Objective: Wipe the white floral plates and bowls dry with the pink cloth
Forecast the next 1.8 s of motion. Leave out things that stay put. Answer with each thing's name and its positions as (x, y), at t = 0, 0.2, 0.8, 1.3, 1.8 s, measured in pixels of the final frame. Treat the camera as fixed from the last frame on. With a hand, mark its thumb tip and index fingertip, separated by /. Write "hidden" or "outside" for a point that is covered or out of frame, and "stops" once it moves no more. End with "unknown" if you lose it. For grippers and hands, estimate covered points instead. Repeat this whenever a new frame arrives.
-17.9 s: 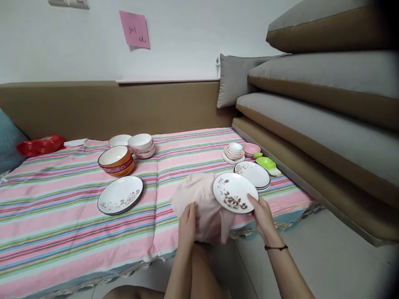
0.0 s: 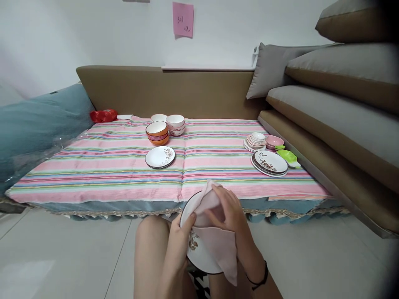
pink cloth: (217, 233) (212, 224) (206, 217) (202, 225) (198, 227)
larger white floral plate: hidden (199, 231) (199, 228) (198, 223) (198, 219)
right hand: (207, 209)/(211, 188) (227, 204)/(229, 203) (207, 226)/(199, 213) (203, 242)/(191, 235) (197, 216)/(197, 192)

